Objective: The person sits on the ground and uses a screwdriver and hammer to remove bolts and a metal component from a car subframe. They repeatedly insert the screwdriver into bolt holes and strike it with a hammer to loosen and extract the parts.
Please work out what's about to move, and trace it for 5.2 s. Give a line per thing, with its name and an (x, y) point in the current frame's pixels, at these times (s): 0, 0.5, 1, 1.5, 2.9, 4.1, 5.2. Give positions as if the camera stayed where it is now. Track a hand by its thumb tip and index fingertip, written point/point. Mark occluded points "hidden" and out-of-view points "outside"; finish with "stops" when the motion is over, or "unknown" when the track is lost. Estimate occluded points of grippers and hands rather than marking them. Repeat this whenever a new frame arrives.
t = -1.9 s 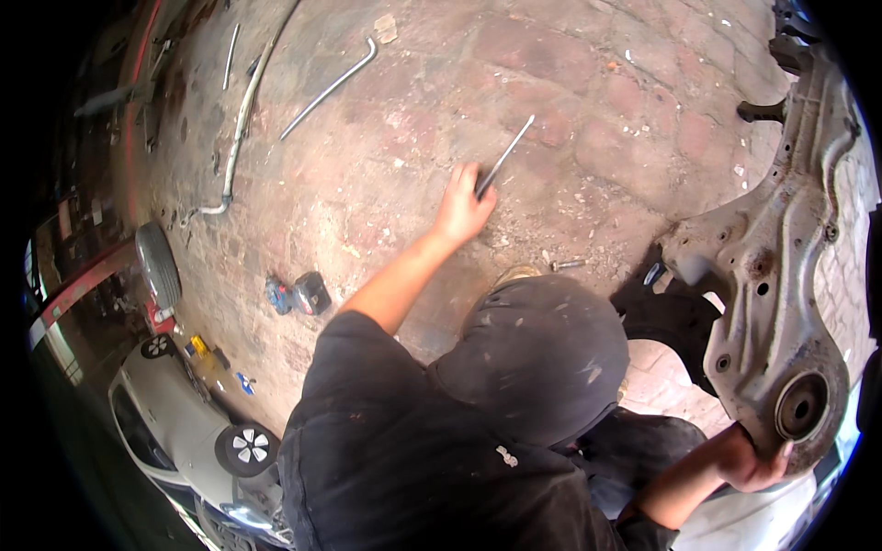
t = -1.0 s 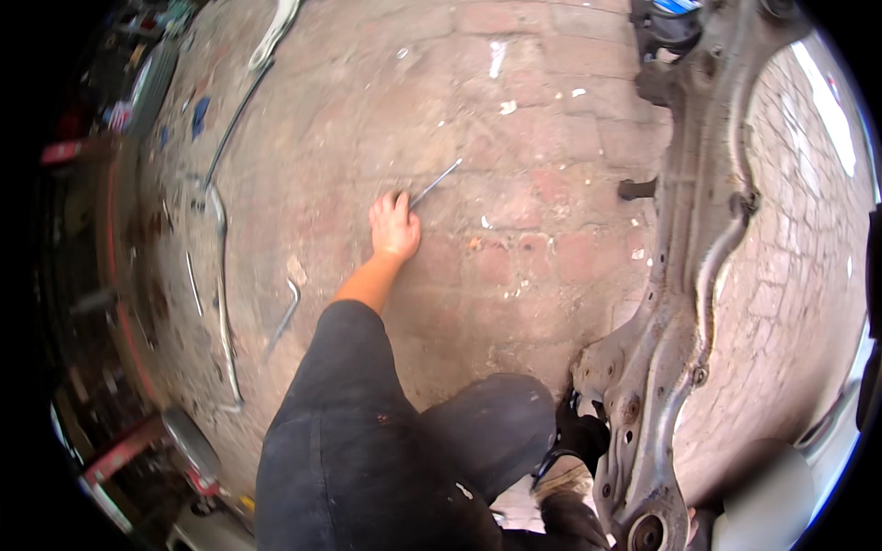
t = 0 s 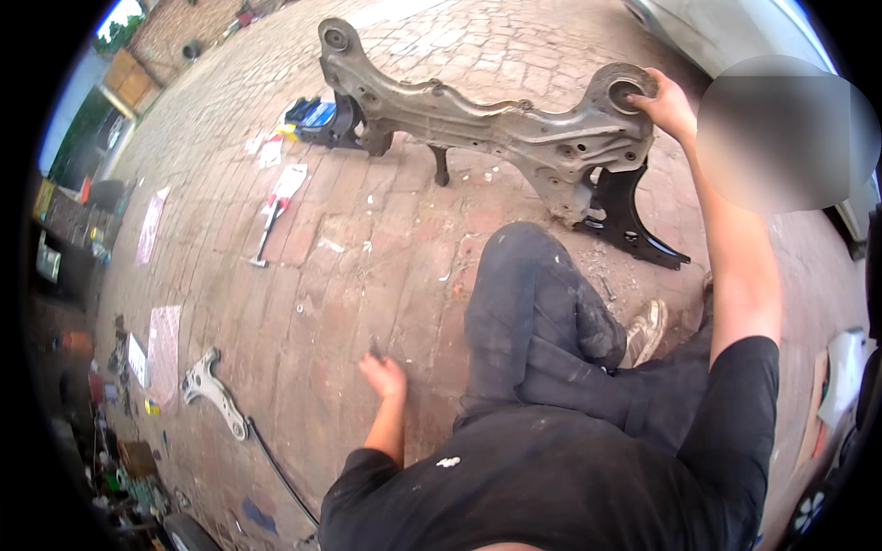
metal-handled screwdriver: (375, 346) (357, 351) (353, 351) (339, 352) hidden hidden (385, 335)
grey car subframe with black control arms: (475, 127) (472, 126) (472, 130) (477, 129) (511, 113) (450, 134) (481, 150)
left hand: (383, 360)/(367, 352) (363, 380)/(349, 369) (357, 378)/(343, 368) (349, 379)/(334, 375) (616, 112)/(599, 107) (358, 70)/(321, 79) (253, 67)/(264, 80)
right hand: (629, 99)/(644, 71) (638, 103)/(651, 71) (639, 106)/(647, 69) (629, 104)/(638, 68) (613, 168)/(625, 153) (645, 196)/(650, 189) (660, 184)/(661, 175)

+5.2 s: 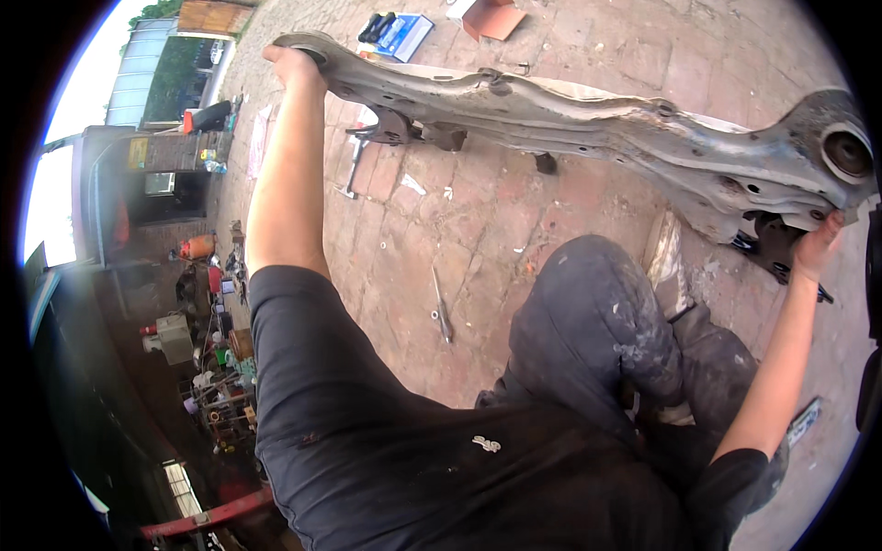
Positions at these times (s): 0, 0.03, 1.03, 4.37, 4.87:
metal-handled screwdriver: (441, 306) (441, 306) hidden (435, 232) hidden
grey car subframe with black control arms: (565, 121) (574, 118) (627, 156) (517, 117) (649, 244)
left hand: (261, 46)/(293, 39) (263, 48)/(295, 39) (712, 82)/outside (456, 244)/(449, 238) (842, 272)/(848, 249)
right hand: (816, 216)/(821, 207) (821, 220)/(826, 210) (811, 187)/(808, 155) unknown

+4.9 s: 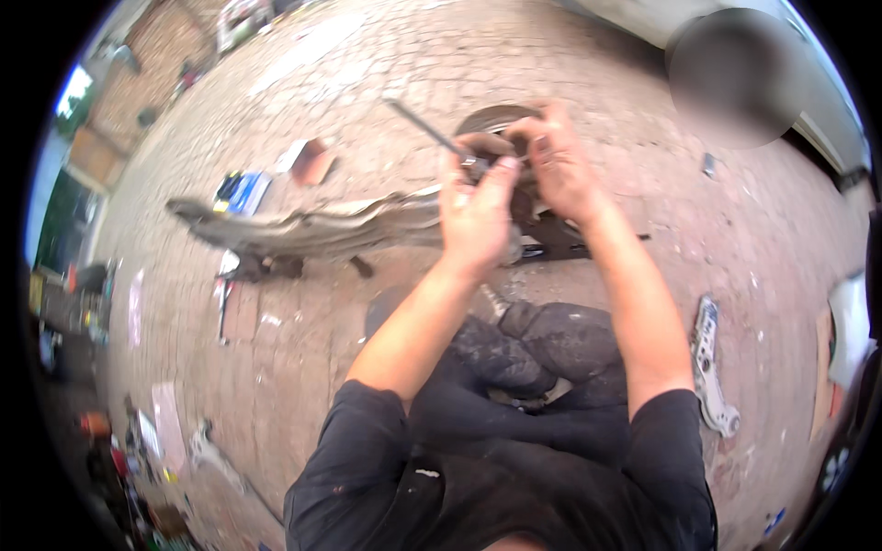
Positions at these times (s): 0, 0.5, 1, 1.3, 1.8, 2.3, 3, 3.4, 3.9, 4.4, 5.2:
metal-handled screwdriver: (444, 141) (487, 114) (513, 114) (574, 131) (569, 265) (560, 246) (550, 217) (553, 220) (554, 223) (553, 221) (550, 228)
grey car subframe with black control arms: (372, 227) (401, 220) (383, 219) (362, 225) (372, 228) (372, 231) (367, 228) (370, 230) (373, 234) stops
left hand: (507, 161)/(498, 147) (524, 142)/(517, 120) (467, 145)/(462, 122) (498, 157)/(492, 146) (507, 132)/(504, 112) (512, 135)/(504, 115) (505, 140)/(500, 121) (504, 146)/(496, 124) (507, 151)/(504, 125) (502, 148)/(499, 122) (512, 150)/(507, 120)
right hand: (521, 148)/(507, 136) (502, 163)/(497, 135) (500, 166)/(510, 149) (556, 168)/(555, 140) (570, 298)/(568, 287) (558, 269)/(553, 262) (548, 229)/(547, 232) (545, 247)/(540, 243) (547, 247)/(542, 244) (546, 244)/(552, 239) (533, 247)/(537, 246)

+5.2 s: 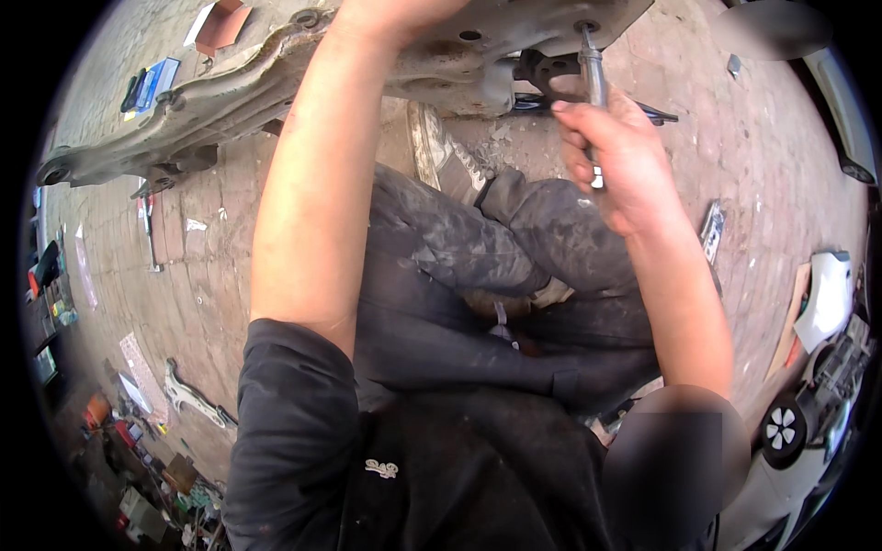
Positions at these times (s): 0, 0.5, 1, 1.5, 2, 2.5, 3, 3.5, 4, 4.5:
metal-handled screwdriver: (593, 76) (594, 91) (612, 130) (625, 122) (590, 79) (591, 78) (591, 79) (591, 79) (583, 73) (582, 77)
right hand: (561, 101)/(563, 99) (565, 130)/(564, 122) (604, 192)/(618, 147) (618, 187)/(644, 131) (577, 113)/(592, 83) (579, 119)/(576, 128) (579, 119)/(578, 127) (579, 121)/(577, 126) (557, 110)/(553, 115) (553, 112)/(551, 115)

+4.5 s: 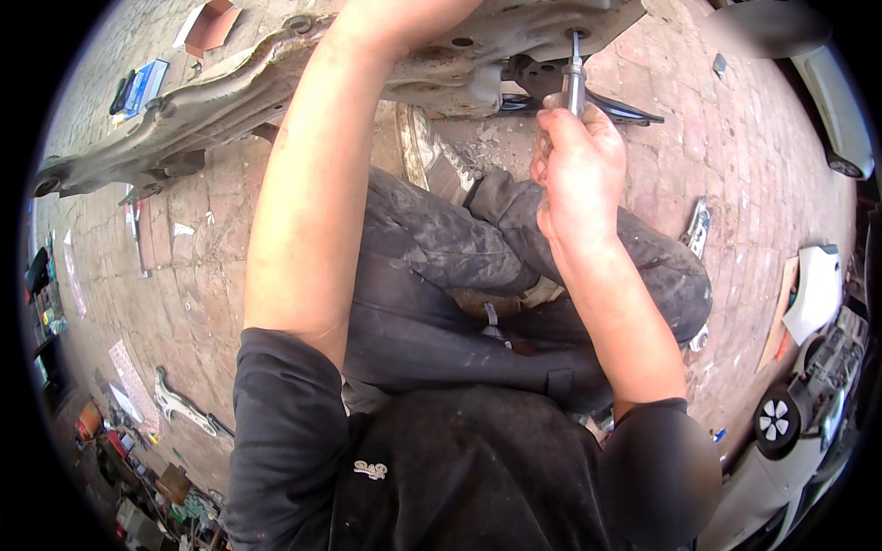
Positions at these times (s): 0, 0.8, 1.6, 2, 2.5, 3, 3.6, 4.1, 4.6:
metal-handled screwdriver: (576, 80) (592, 82) (585, 94) (579, 88) (689, 134) (647, 199) (634, 192) stops
grey car subframe with black control arms: (237, 99) (234, 100) (238, 95) (231, 97) (242, 93) (322, 74) (302, 84) (293, 99) (229, 111)
right hand: (547, 114)/(545, 116) (578, 111)/(568, 101) (554, 132)/(548, 122) (539, 111)/(541, 112) (681, 177)/(681, 168) (635, 223)/(639, 220) (578, 285)/(603, 261) (598, 273)/(610, 258) (746, 214)/(743, 208)

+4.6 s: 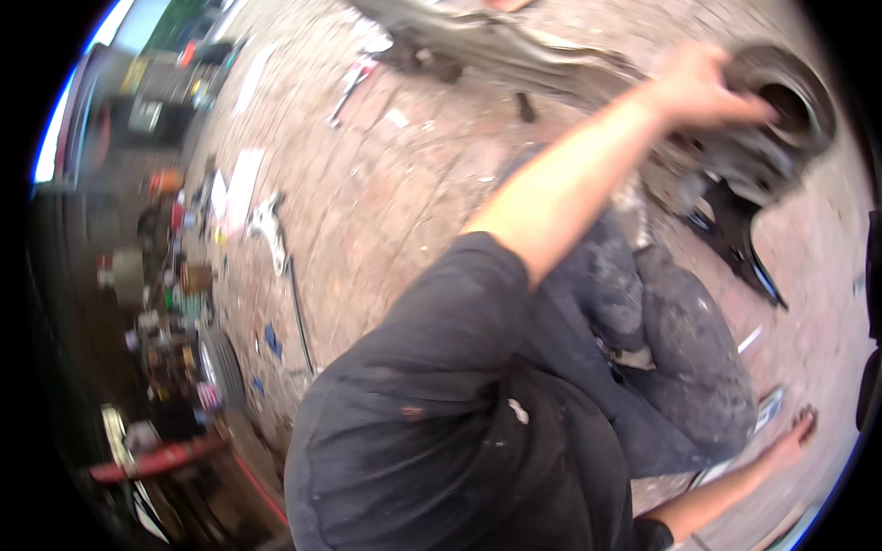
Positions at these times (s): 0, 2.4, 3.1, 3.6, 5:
grey car subframe with black control arms: (551, 69) hidden (609, 91) (660, 95) (539, 71)
left hand: (767, 121)/(757, 97) (426, 262)/(398, 247) (427, 269)/(397, 250) (431, 272)/(400, 252) (428, 262)/(396, 245)

